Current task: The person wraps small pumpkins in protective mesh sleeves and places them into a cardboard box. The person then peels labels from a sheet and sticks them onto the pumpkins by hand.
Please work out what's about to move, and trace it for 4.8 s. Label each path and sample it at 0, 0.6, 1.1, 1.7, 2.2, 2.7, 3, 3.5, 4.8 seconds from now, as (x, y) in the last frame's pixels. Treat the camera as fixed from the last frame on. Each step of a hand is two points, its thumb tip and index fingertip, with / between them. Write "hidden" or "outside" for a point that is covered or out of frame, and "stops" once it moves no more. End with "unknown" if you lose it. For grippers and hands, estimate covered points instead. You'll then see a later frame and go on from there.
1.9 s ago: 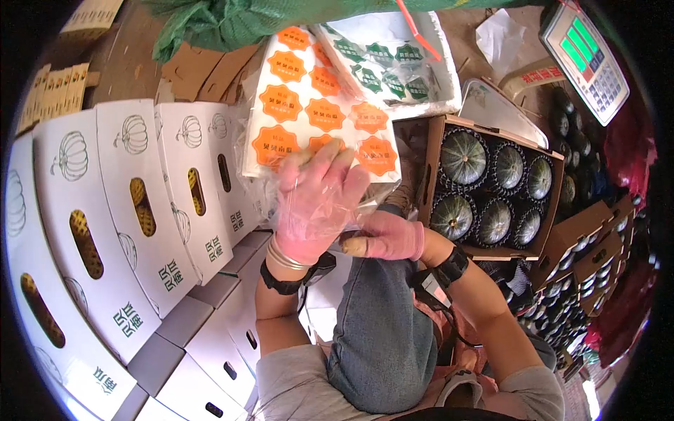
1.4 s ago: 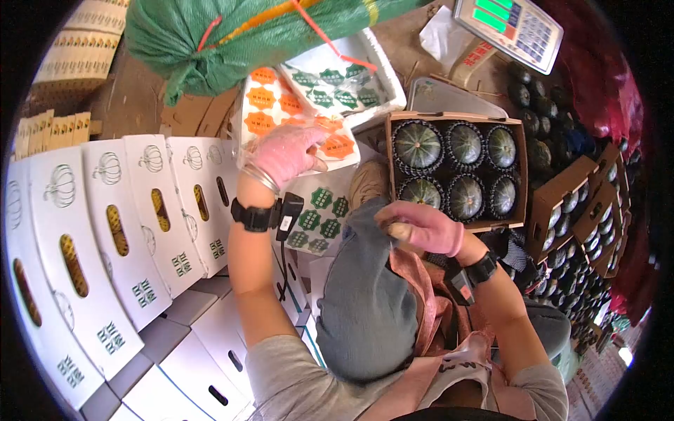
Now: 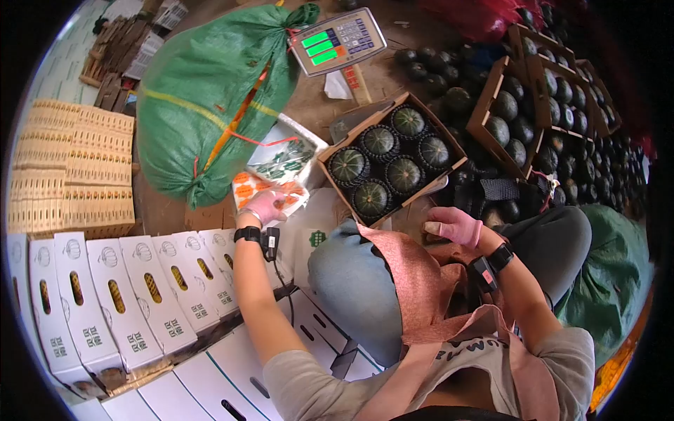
white sheet of orange labels: (263, 192) (272, 197) (290, 210) (405, 244) (435, 219) (436, 206) (465, 187) (498, 214) (495, 236)
orange flower-shaped label: hidden hidden hidden (343, 194) (388, 160) (395, 144) (483, 117) hidden hidden
orange flower-shaped label: hidden hidden hidden (393, 177) (430, 154) (435, 142) (513, 125) (553, 166) hidden
orange flower-shaped label: hidden hidden hidden (439, 166) (467, 150) (471, 141) hidden hidden hidden
orange flower-shaped label: hidden hidden hidden (445, 213) (469, 191) (473, 183) hidden hidden hidden
orange flower-shaped label: hidden hidden hidden (404, 227) (434, 199) (438, 188) hidden hidden hidden
orange flower-shaped label: hidden hidden hidden (358, 244) (395, 208) (399, 193) hidden hidden hidden
left hand: (283, 219)/(283, 203) (280, 205)/(276, 201) (275, 237)/(271, 237) (360, 355)/(366, 348) (373, 336)/(373, 327) (368, 326)/(364, 314) (398, 291)/(392, 273) (484, 217)/(480, 191) (470, 236)/(471, 224)
right hand: (426, 228)/(426, 229) (438, 224)/(433, 226) (447, 215)/(438, 218) (443, 227)/(436, 205) (467, 202)/(463, 184) (470, 193)/(466, 177) (500, 192)/(503, 161) (534, 228)/(542, 199) (521, 229)/(534, 193)

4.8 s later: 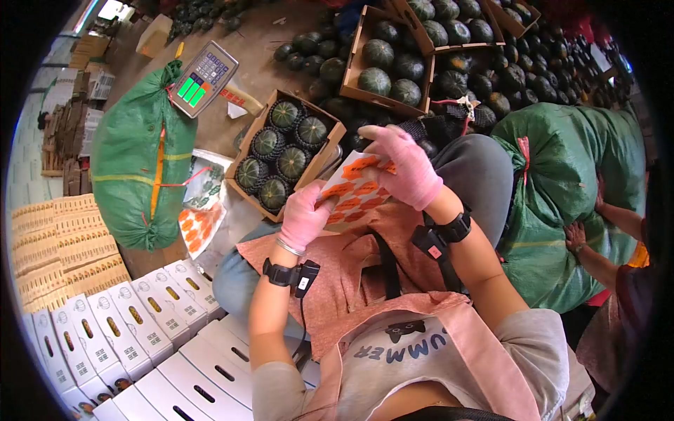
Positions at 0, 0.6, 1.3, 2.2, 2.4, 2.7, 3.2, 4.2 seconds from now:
white sheet of orange labels: (355, 189) (357, 187) (357, 204) (342, 211) (346, 209) (352, 210) (348, 215) (335, 231)
left hand: (335, 198)/(331, 186) (335, 199)/(331, 186) (335, 202)/(329, 193) (336, 191)/(336, 195) (340, 196)/(341, 202) (344, 206)/(346, 208) (330, 201)/(335, 203) (335, 228)/(337, 217)
right hand: (374, 172)/(363, 130) (376, 171)/(365, 147) (362, 197)/(350, 176) (361, 193)/(345, 170) (362, 198)/(347, 177) (365, 204)/(353, 193) (364, 206)/(350, 199) (347, 217)/(334, 211)

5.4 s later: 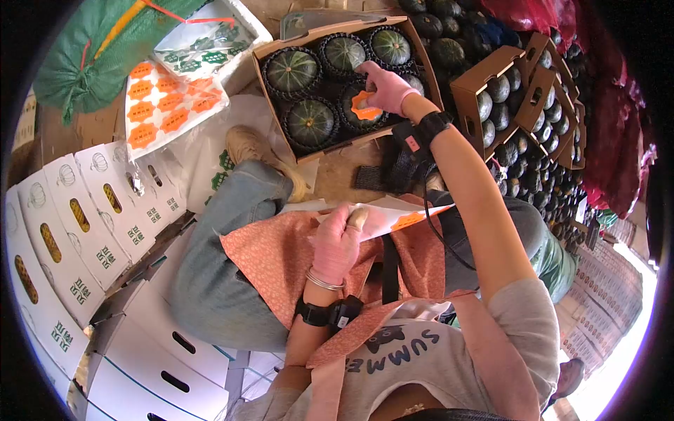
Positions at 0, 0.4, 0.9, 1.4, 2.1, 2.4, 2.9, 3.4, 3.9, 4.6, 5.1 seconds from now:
white sheet of orange labels: (392, 218) (381, 216) (398, 222) (363, 203) (359, 212) (364, 216) (411, 220) (405, 200) (414, 204) (428, 211) (437, 230)
orange flower-shaped label: (409, 220) (389, 216) (412, 224) (383, 207) (304, 124) (306, 123) stops
orange flower-shaped label: hidden (422, 212) hidden hidden hidden hidden (453, 226) (487, 150) (416, 94) stops
left hand: (363, 212)/(361, 216) (343, 207)/(346, 209) (377, 207)/(379, 208) (334, 191)/(339, 198) (347, 201)/(337, 203) (343, 204)/(338, 204) (373, 199)/(374, 205) (356, 186)/(350, 193) (373, 186)/(365, 190) (365, 188)/(367, 198) (403, 235)/(401, 218)
right hand: (363, 103)/(360, 72) (367, 109)/(359, 74) (421, 217)/(408, 208) (394, 200)/(384, 198) (303, 121)/(293, 98) (303, 125)/(299, 101) (452, 223)/(443, 209) (494, 149)/(493, 141) (416, 91)/(419, 73) (466, 245)/(472, 211) (470, 231)/(471, 223)

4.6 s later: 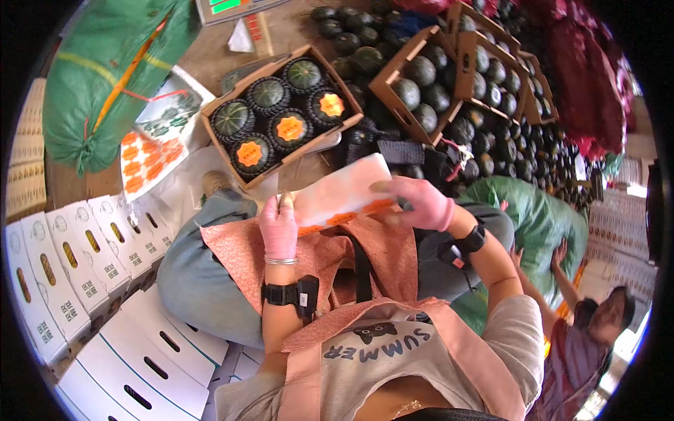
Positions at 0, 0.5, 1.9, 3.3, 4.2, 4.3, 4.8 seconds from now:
white sheet of orange labels: (342, 196) (369, 215) (357, 204) (309, 179) (311, 188) (309, 185) (302, 194)
orange flower-shaped label: hidden (401, 203) (642, 260) (304, 71) stops
orange flower-shaped label: hidden (369, 215) hidden (314, 177) (268, 91) stops
orange flower-shaped label: hidden (330, 220) hidden (285, 195) (290, 195) (289, 194) (278, 193)
left hand: (287, 192)/(294, 201) (333, 226)/(326, 210) (307, 202)/(307, 192) (280, 194)/(279, 191) (286, 196)/(284, 199) (285, 194)/(284, 197) (276, 192)/(278, 194)
right hand: (391, 217)/(375, 181) (410, 209)/(406, 200) (630, 259)/(642, 245) (315, 141)/(307, 127) (266, 87)/(266, 69) (268, 85)/(267, 66) (282, 190)/(272, 178)

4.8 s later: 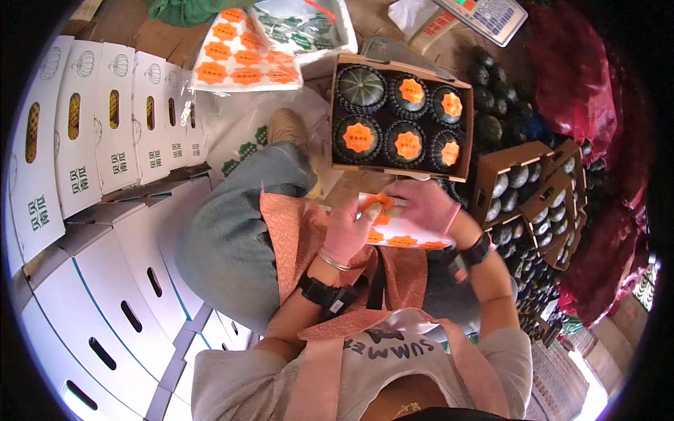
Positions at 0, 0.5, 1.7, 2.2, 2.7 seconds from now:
white sheet of orange labels: (402, 228) (391, 236) (548, 219) (478, 243) (497, 301)
orange flower-shaped label: (377, 207) (391, 135) (363, 87) stops
left hand: (377, 207)/(373, 205) (360, 208)/(357, 203) (410, 208)/(386, 185) (395, 156)/(366, 126) (354, 143)/(376, 127)
right hand: (390, 213)/(384, 192) (406, 131)/(409, 108) (560, 264)/(561, 254) (474, 253)/(468, 252) (425, 385)/(429, 378)

